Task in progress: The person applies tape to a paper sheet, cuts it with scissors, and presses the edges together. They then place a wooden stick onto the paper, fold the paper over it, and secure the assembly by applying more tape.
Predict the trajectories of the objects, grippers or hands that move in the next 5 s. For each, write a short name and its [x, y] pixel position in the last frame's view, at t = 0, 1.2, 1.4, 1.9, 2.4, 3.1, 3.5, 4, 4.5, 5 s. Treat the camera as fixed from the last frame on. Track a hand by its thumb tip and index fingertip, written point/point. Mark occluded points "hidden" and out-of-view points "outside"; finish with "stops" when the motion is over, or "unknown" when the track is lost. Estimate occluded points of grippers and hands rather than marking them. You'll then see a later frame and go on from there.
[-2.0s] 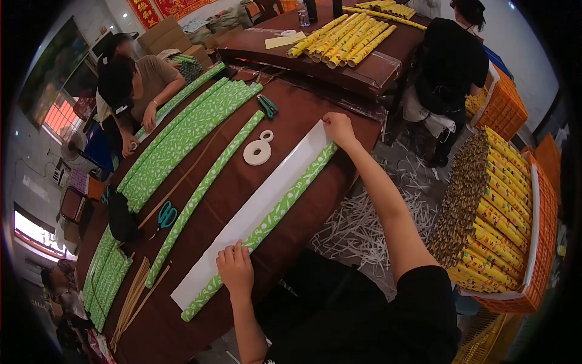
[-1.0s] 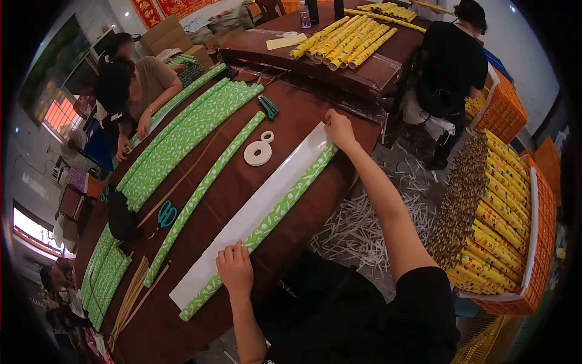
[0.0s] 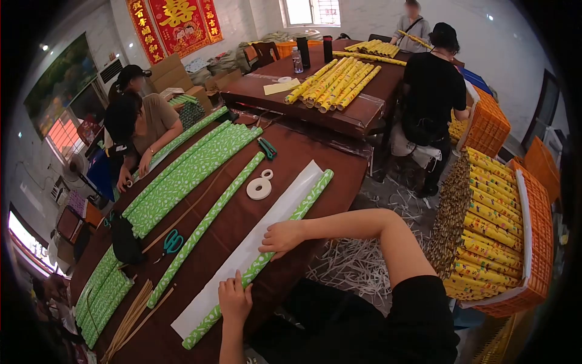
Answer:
green patterned paper sheet partly rolled on a tube: [264, 250] [254, 255] [255, 256] [256, 253] [250, 252] [256, 254] [257, 254] [249, 257] [242, 262] [249, 245]
left hand: [249, 286]/[239, 273] [249, 273]/[240, 261] [246, 272]/[240, 261] [243, 271]/[240, 261] [243, 272]/[240, 262] [247, 272]/[240, 261] stops

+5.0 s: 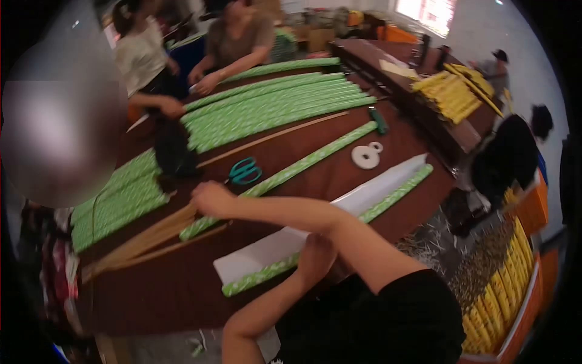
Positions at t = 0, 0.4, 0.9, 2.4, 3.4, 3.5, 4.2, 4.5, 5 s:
green patterned paper sheet partly rolled on a tube: [350, 214] [342, 228] [341, 223] hidden [316, 210] [320, 206] [316, 213] [317, 215] [304, 224]
thin flat wooden strip: hidden hidden [143, 237] hidden [287, 268] [289, 268] [280, 250] [292, 251] [294, 254]
right hand: [201, 208]/[202, 205] [189, 215]/[186, 209] [185, 208]/[188, 203] unknown

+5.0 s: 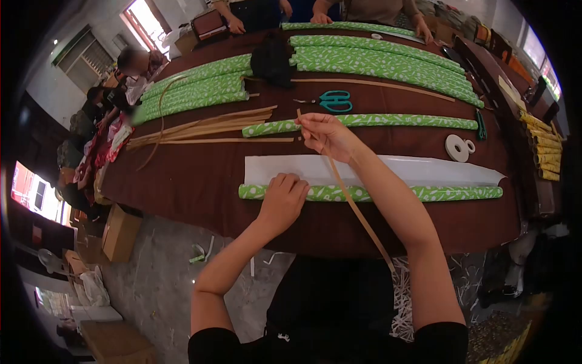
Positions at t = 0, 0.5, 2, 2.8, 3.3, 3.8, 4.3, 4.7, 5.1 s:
thin flat wooden strip: [347, 196] [315, 195] [302, 197] [305, 195] [310, 209] [313, 222] [313, 222] [313, 204] [323, 191]
left hand: [305, 191]/[303, 186] [306, 192]/[303, 187] [239, 159]/[238, 153] [233, 161]/[232, 154] [286, 147]/[284, 145] [297, 148]/[295, 148] [293, 150]/[292, 151] [245, 166]/[245, 165] [244, 168]/[245, 167]
right hand: [305, 117]/[298, 121] [256, 147]/[252, 145] [257, 170]/[250, 152] [256, 175]/[246, 155] [259, 168]/[255, 162] [262, 170]/[260, 164] [261, 170]/[261, 165] [269, 168]/[263, 161] [269, 167]/[271, 165]

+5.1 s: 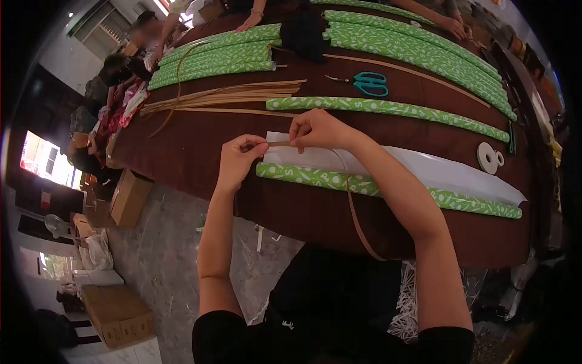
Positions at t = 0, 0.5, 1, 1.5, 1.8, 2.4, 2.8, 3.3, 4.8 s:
left hand: [265, 145]/[265, 143] [265, 142]/[265, 141] [267, 138]/[266, 138] [266, 138]/[265, 128] [268, 138]/[266, 128] [268, 139]/[266, 129] [268, 138]/[267, 129] [269, 138]/[267, 129] [291, 153]/[292, 142]

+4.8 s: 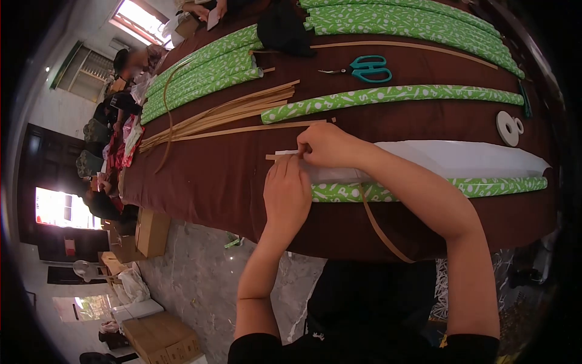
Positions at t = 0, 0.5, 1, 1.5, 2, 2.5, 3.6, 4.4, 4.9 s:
green patterned paper sheet partly rolled on a tube: [416, 184] [416, 184] [416, 184] [416, 184] [416, 184] [416, 184] [416, 184] [445, 183] [442, 192]
thin flat wooden strip: [360, 185] [370, 180] [398, 155] [430, 155] [435, 148] [436, 149] [432, 150] [441, 150] [438, 163]
left hand: [300, 171]/[298, 158] [303, 172]/[298, 158] [307, 173]/[304, 159] [317, 175]/[310, 158] [312, 171]/[309, 158] [311, 171]/[309, 157] [411, 183]/[397, 156] [453, 199]/[452, 185] [436, 210]/[440, 190]
right hand: [306, 156]/[304, 153] [315, 159]/[310, 147] [407, 157]/[409, 165] [462, 161]/[467, 165] [456, 150]/[463, 153] [453, 151]/[459, 152] [451, 150]/[460, 152] [453, 153]/[467, 150] [444, 164]/[457, 161]

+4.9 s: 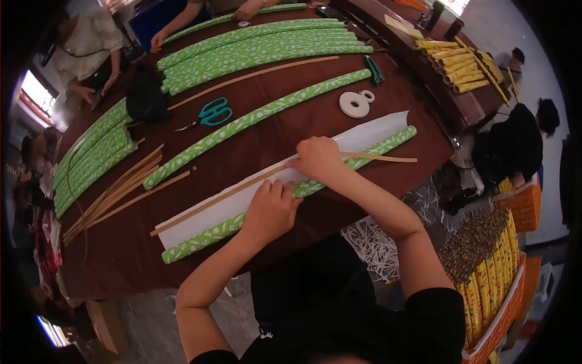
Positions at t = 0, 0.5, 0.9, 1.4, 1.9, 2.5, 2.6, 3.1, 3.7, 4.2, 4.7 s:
thin flat wooden strip: [286, 166] [284, 171] [278, 174] [285, 170] [285, 171] [287, 170] [287, 170] [285, 171] [286, 170] [287, 170] [277, 173]
right hand: [292, 164]/[304, 156] [288, 169]/[302, 163] [287, 170]/[305, 164] [347, 149]/[349, 146] [386, 128]/[388, 125] [379, 129]/[384, 127] [379, 128]/[383, 127] [376, 130]/[384, 128] [379, 131]/[398, 114] [396, 122]/[408, 113] [330, 166]/[327, 153]

